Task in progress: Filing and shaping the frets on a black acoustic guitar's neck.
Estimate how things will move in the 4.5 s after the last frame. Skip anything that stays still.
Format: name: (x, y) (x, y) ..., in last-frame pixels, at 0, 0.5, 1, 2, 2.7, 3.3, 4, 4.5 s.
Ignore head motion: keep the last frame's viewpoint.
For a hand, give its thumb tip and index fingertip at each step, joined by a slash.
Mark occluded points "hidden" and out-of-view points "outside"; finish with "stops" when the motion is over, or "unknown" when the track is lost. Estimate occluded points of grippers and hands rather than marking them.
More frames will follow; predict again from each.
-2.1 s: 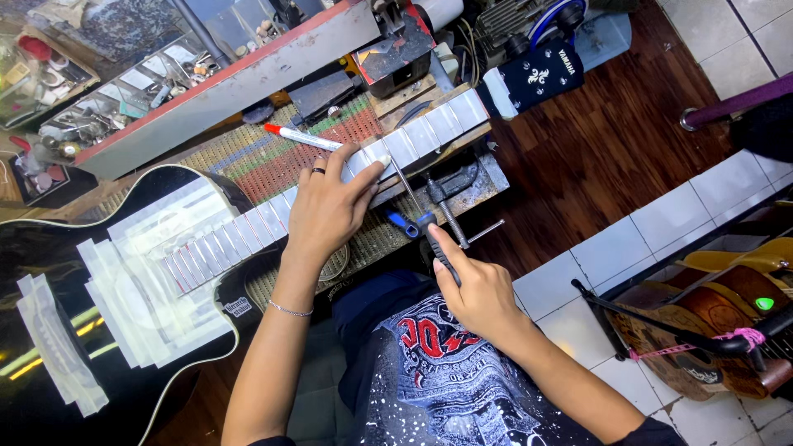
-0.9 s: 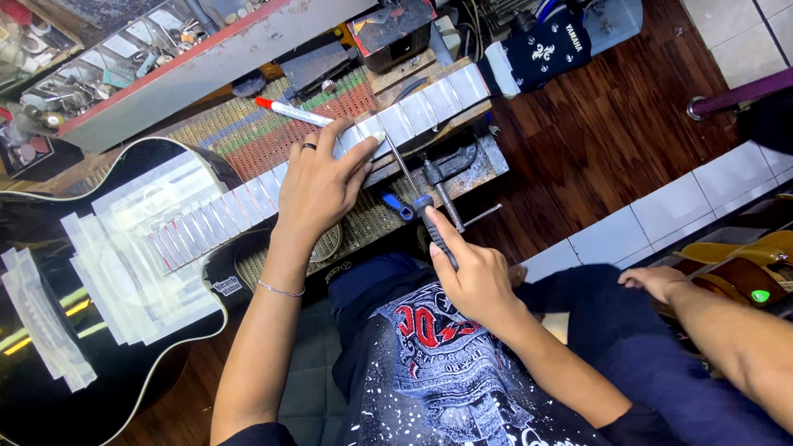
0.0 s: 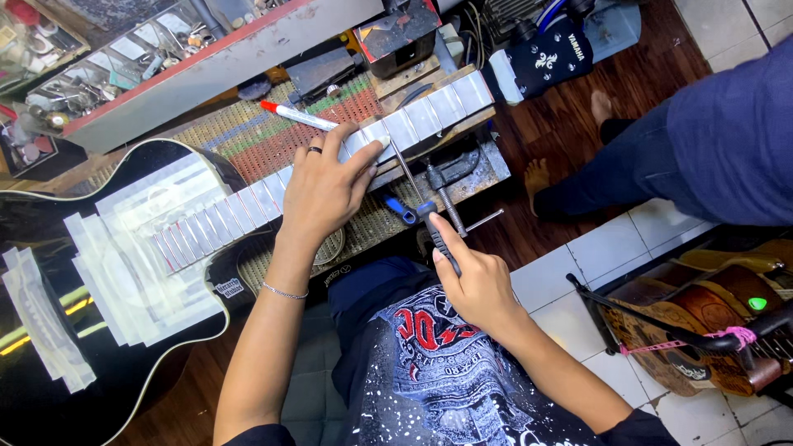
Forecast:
fret file with blue and gray handle: (426, 209) (436, 209) (432, 218) (416, 188) (432, 216) (424, 183) (424, 204) (428, 205)
right hand: (441, 255)/(431, 217) (450, 256)/(444, 215) (446, 264)/(445, 224) (429, 235)/(423, 196) (449, 264)/(441, 228) (437, 230)/(436, 192) (436, 248)/(430, 213) (439, 252)/(432, 217)

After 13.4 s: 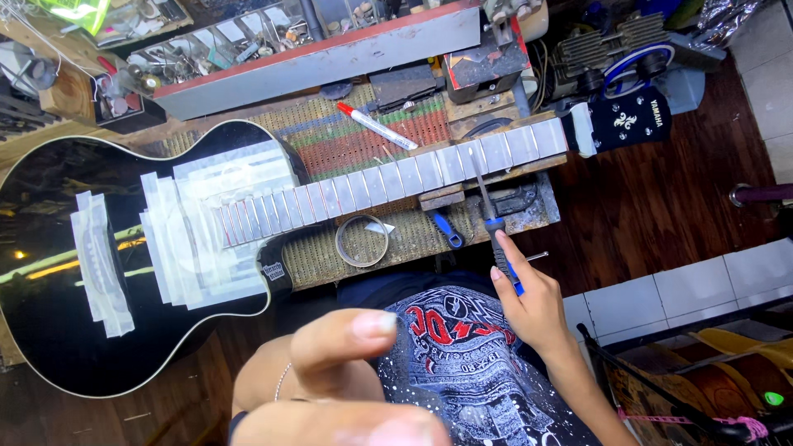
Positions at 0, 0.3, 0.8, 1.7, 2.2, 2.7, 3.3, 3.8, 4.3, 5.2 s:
fret file with blue and gray handle: (493, 224) (496, 223) (498, 223) (500, 221) (493, 226) (496, 235) (487, 244) (485, 244) (484, 219) (473, 225)
left hand: (434, 419)/(401, 415) outside/(404, 431) (399, 326)/(394, 275) (430, 189)/(423, 154) (432, 188)/(426, 154) (432, 185)/(430, 152) (430, 189)/(444, 174) (430, 188)/(450, 178) (429, 189)/(449, 178) (420, 188)/(449, 177)
right hand: (499, 275)/(499, 236) (498, 273)/(501, 234) (508, 273)/(502, 237) (513, 269)/(511, 225) (511, 272)/(502, 242) (514, 282)/(508, 243) (506, 289)/(497, 250) (506, 289)/(495, 252) (503, 267)/(495, 229) (491, 270)/(488, 233)

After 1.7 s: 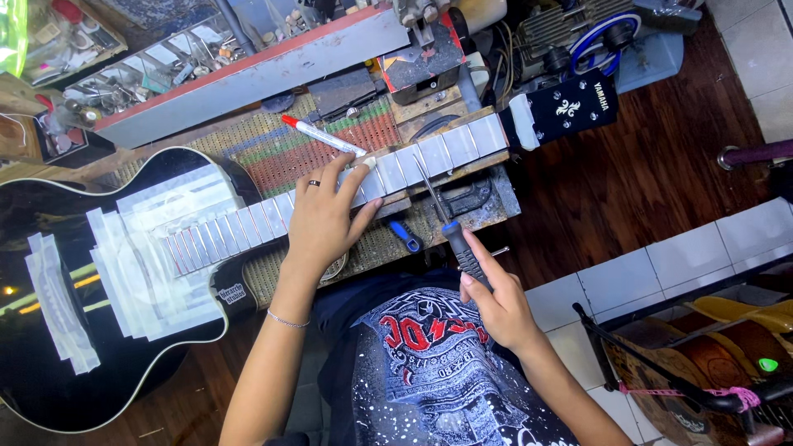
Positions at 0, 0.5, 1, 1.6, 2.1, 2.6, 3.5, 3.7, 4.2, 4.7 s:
fret file with blue and gray handle: (451, 228) (444, 234) (446, 243) (440, 253) (441, 251) (437, 227) (427, 234) (437, 239) (440, 244) (439, 248)
left hand: (378, 201)/(366, 167) (379, 201)/(369, 167) (380, 198)/(373, 165) (375, 202)/(390, 186) stops
right hand: (467, 276)/(463, 231) (465, 280)/(456, 249) (468, 290)/(460, 250) (461, 297)/(452, 257) (464, 295)/(453, 257) (457, 275)/(448, 235) (447, 278)/(442, 241) (461, 284)/(454, 245) (463, 286)/(457, 248) (462, 291)/(450, 251)

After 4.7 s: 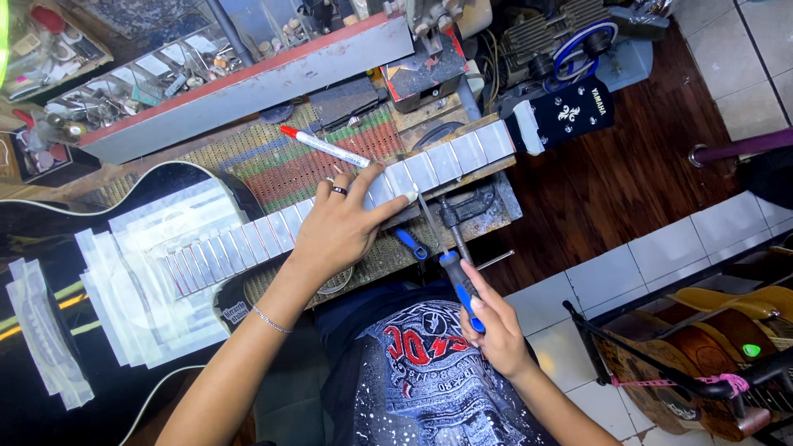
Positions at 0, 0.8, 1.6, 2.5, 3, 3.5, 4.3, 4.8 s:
fret file with blue and gray handle: (449, 258) (449, 241) (450, 261) (449, 258) (449, 255) (447, 253) (444, 265) (437, 247)
right hand: (474, 299)/(460, 260) (476, 283)/(464, 243) (469, 306)/(463, 267) (475, 300)/(465, 262) (477, 296)/(465, 257) (475, 290)/(461, 255) (452, 313)/(450, 276) (453, 296)/(446, 257)

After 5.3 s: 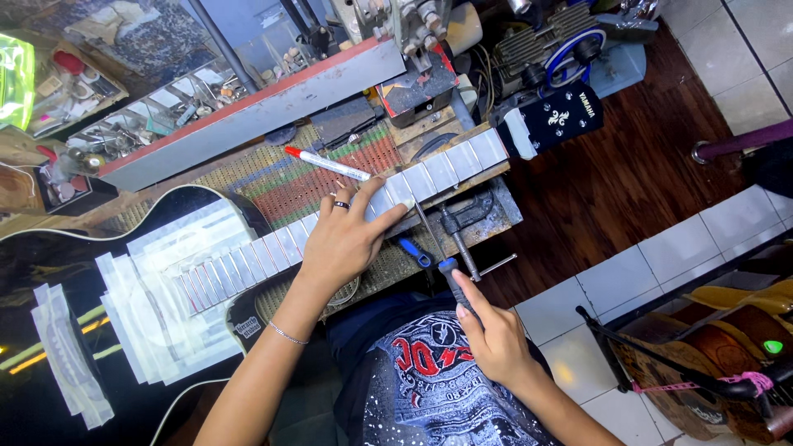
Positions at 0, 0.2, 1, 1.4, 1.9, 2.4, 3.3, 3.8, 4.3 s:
fret file with blue and gray handle: (447, 265) (441, 250) (450, 267) (450, 252) (447, 244) (440, 246) (437, 233) stops
right hand: (463, 307)/(457, 270) (459, 299)/(454, 261) (477, 312)/(462, 278) (481, 293)/(465, 258) (477, 284)/(463, 249) (471, 286)/(458, 249) (463, 277)/(453, 239) stops

